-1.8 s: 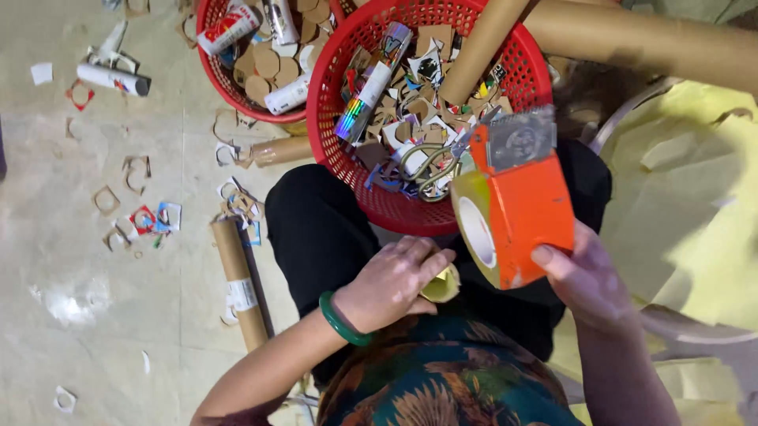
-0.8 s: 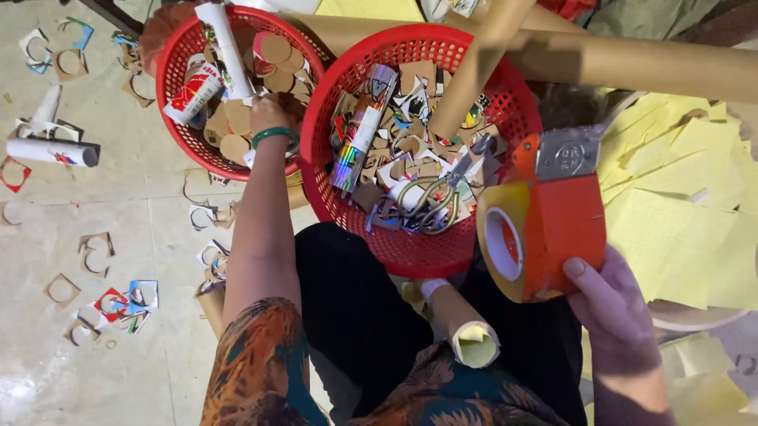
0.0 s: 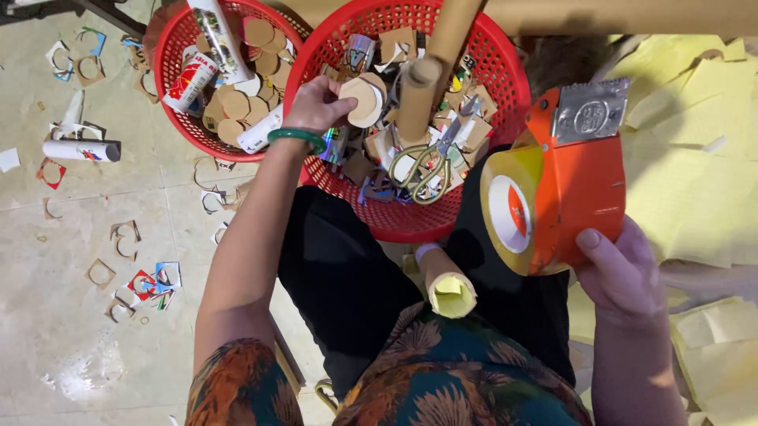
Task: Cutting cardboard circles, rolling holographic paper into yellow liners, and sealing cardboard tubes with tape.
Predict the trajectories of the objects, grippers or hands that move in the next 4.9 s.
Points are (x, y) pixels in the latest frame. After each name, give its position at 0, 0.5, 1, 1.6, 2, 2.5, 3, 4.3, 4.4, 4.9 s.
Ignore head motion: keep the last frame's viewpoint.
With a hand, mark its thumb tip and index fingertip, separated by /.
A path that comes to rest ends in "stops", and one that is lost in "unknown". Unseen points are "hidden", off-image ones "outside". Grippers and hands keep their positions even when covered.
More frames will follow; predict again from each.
orange tape dispenser: (563, 183) (577, 216) (595, 276) (580, 359) (561, 403) (555, 397) (564, 397) (552, 340) (553, 338) (573, 329)
long cardboard tube with yellow liner: (443, 279) (443, 279) (443, 279) (454, 303) (451, 292) (451, 292) (451, 292) (451, 292) (452, 290) (443, 298)
brown cardboard disc: (358, 101) (373, 101) (449, 300) (458, 307) (457, 304) (457, 304) (457, 304) (464, 313) (466, 311) (448, 305)
cardboard disc with white printed side: (374, 99) (386, 121) (407, 158) stops
left hand: (354, 100)/(343, 96) (363, 111)/(360, 109) (444, 296)/(449, 284) (463, 308)/(464, 285) (471, 350)/(488, 350) (469, 356)/(473, 348) (449, 348)/(446, 350) (456, 330)/(476, 293) (459, 331)/(474, 293) (465, 314)/(445, 272)
right hand: (590, 234)/(576, 197) (603, 274)/(591, 232) (628, 346)/(613, 267) outside/(600, 323) outside/(573, 366) outside/(569, 363) outside/(581, 357) (568, 388)/(549, 300) (570, 386)/(553, 300) (556, 394)/(546, 315)

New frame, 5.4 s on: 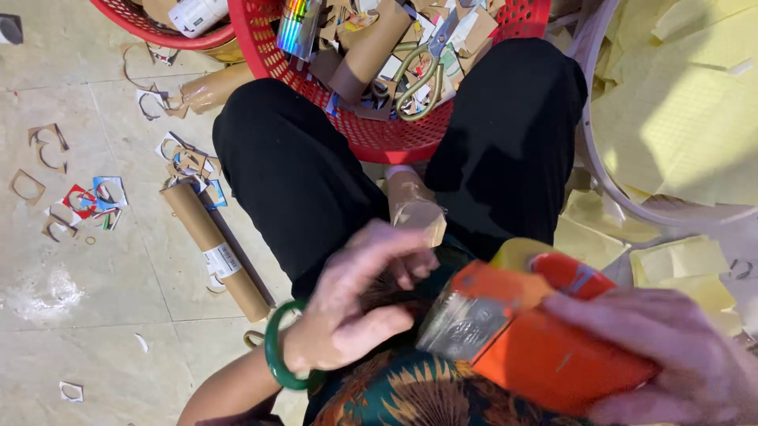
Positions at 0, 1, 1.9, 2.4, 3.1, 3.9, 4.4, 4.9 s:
orange tape dispenser: (539, 331) (525, 261) (554, 254) (569, 250) (604, 290) (607, 267) (586, 272) (575, 239)
long cardboard tube with yellow liner: (413, 207) (413, 207) (311, 138) (317, 63) (397, 36) (381, 265) (406, 208) (407, 218)
brown cardboard disc: (419, 224) (419, 224) (242, 94) hidden hidden hidden hidden hidden
left hand: (418, 310)/(419, 237) (415, 205)/(390, 164) (362, 150)/(335, 129) (353, 63)/(331, 36) (418, 42)/(381, 40) (361, 217)/(391, 208) (390, 175)/(407, 213) (337, 23)/(339, 12)
right hand: (589, 411)/(558, 296) (534, 306)/(531, 246) (569, 309)/(570, 252) (590, 311)/(574, 292) (622, 349)/(637, 262) (617, 321)/(636, 240) (598, 328)/(611, 240) (594, 303)/(606, 214)

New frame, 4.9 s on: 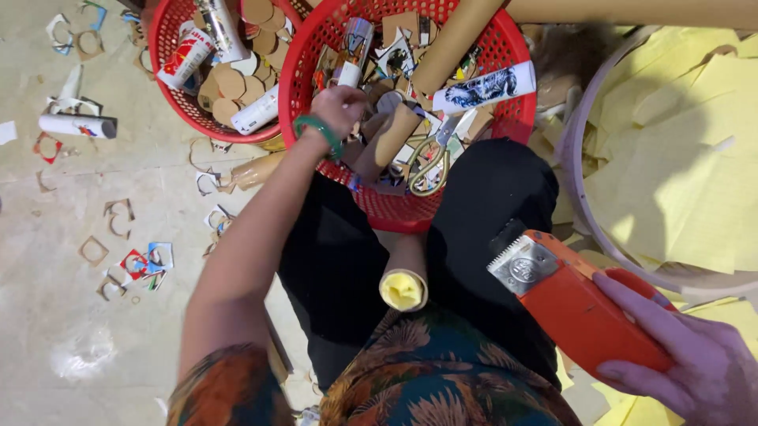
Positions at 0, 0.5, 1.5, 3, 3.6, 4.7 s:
orange tape dispenser: (580, 305) (580, 301) (577, 323) (578, 334) (580, 338) (577, 346)
cardboard disc with white printed side: (388, 103) (395, 169) (410, 314) (415, 309) (420, 304) (425, 306)
left hand: (363, 105)/(366, 96) (395, 101)/(398, 94) (400, 300)/(398, 291) (423, 337)/(402, 275) (409, 286)/(415, 275) (422, 346)/(423, 329)
right hand: (603, 373)/(609, 282) (605, 367)/(611, 274) (605, 395)/(603, 295) (605, 400)/(601, 300) (607, 405)/(602, 303) outside/(598, 317)

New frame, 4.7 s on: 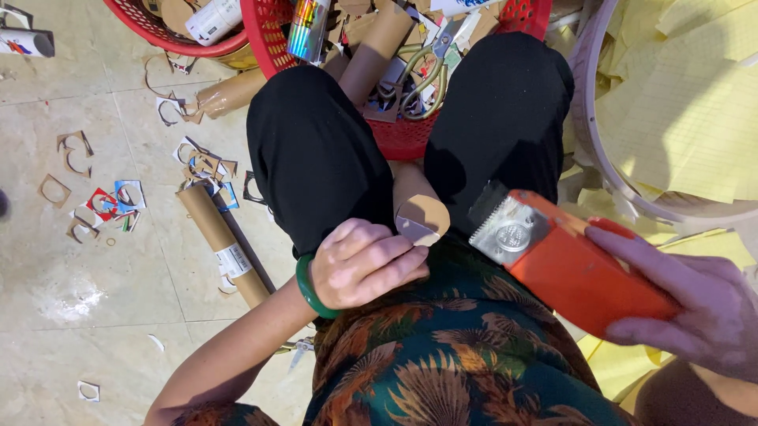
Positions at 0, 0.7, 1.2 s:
orange tape dispenser: (574, 263) (611, 303) (520, 271)
left hand: (418, 264)/(420, 245) (334, 217)/(344, 216) (393, 214)/(391, 196)
right hand: (606, 334)/(598, 233) (581, 341)/(561, 248) (523, 319)/(523, 242)

